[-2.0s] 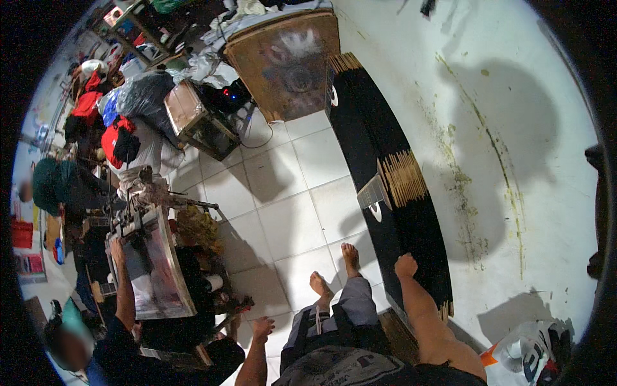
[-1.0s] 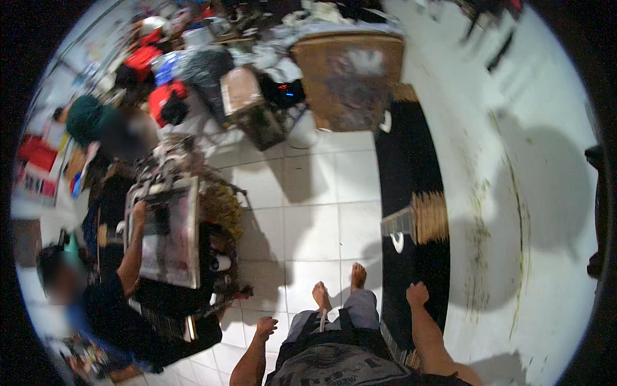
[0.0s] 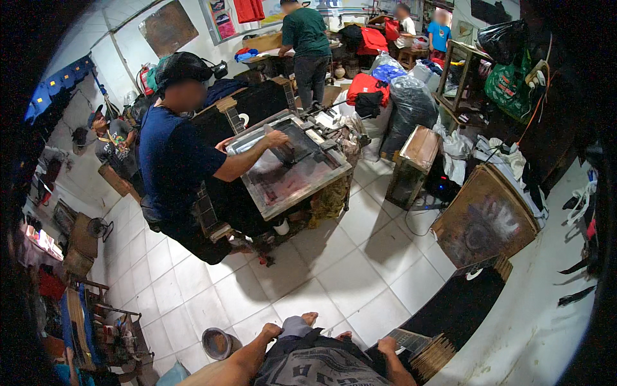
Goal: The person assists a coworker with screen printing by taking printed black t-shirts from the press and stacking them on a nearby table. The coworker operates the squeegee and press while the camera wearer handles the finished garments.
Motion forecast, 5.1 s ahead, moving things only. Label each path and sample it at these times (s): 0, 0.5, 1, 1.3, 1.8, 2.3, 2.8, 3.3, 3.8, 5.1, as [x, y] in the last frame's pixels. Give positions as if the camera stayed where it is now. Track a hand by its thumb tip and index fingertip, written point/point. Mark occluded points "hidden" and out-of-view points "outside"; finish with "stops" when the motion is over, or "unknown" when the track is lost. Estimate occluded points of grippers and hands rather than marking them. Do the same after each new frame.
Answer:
board with printed black t-shirt: [234, 203] [234, 203] [234, 203] [234, 203] [250, 172] [243, 168] [292, 214] [420, 254] [457, 267] [450, 299]
left hand: [283, 332]/[280, 336] [284, 315]/[283, 311] [290, 316]/[291, 312] [284, 316]/[284, 312] [209, 235]/[206, 236] [196, 218]/[198, 222] [221, 272]/[226, 259] [324, 306]/[323, 301] [477, 269]/[475, 249] [408, 296]/[411, 285]
right hand: [379, 343]/[382, 344] [374, 355]/[373, 357] [371, 355]/[373, 359] [379, 337]/[380, 338] [281, 257]/[284, 258] [264, 191]/[265, 193] [333, 250]/[334, 244] [461, 279]/[461, 276] [453, 284]/[455, 290] [460, 303]/[462, 305]

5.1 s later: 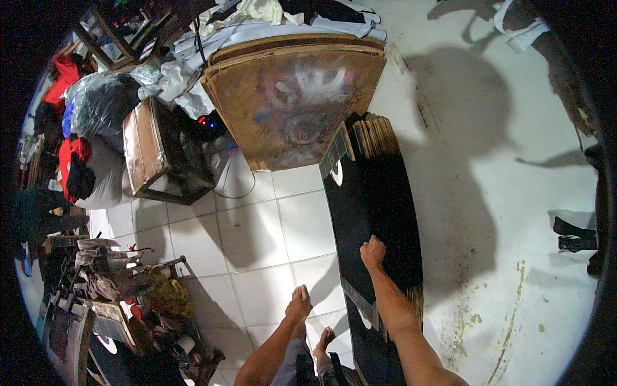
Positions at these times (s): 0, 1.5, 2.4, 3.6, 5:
left hand: [311, 305]/[301, 287] [267, 345]/[257, 335] outside outside outside
right hand: [367, 244]/[373, 241] [352, 355]/[353, 349] [345, 358]/[349, 352] [337, 370]/[338, 369] [339, 357]/[342, 357]

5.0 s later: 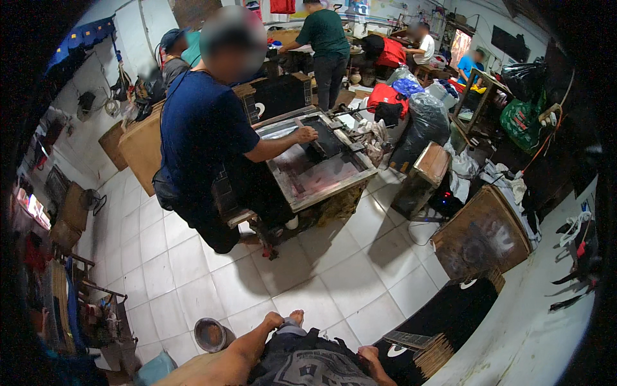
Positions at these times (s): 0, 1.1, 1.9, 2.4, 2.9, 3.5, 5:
board with printed black t-shirt: [253, 188] [281, 175] [338, 254] [408, 291] [380, 318] [359, 365] [363, 369]
left hand: [282, 325]/[278, 325] [219, 206]/[216, 207] [261, 288]/[268, 273] [338, 318]/[335, 304] [398, 332]/[397, 325] [381, 374]/[385, 363] [318, 301]/[319, 296]
right hand: [360, 350]/[360, 352] [288, 186]/[289, 186] [400, 286]/[398, 283] [442, 315]/[444, 320] [374, 350]/[377, 351] [357, 381]/[358, 383] [356, 381]/[358, 384]

